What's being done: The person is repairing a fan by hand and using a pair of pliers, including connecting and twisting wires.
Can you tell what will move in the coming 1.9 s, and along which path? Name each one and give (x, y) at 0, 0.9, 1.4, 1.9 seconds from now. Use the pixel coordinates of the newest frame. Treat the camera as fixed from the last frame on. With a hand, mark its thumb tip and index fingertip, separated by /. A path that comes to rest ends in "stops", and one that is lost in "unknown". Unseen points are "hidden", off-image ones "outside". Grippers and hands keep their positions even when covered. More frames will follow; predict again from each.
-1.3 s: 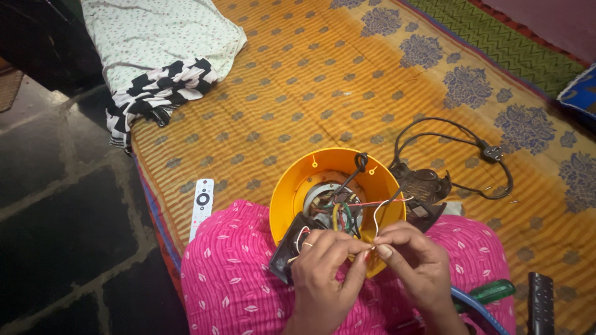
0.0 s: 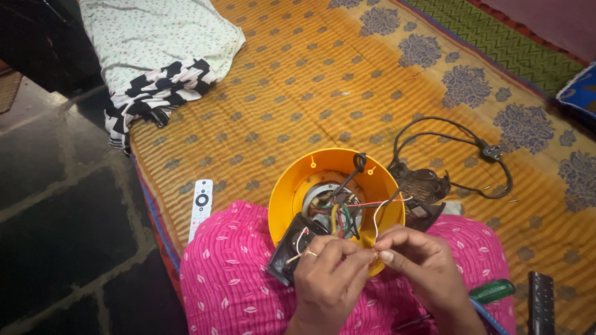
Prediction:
right hand: (386, 255)/(382, 250) (373, 262)/(378, 259) (379, 254)/(381, 253) (385, 261)/(381, 256)

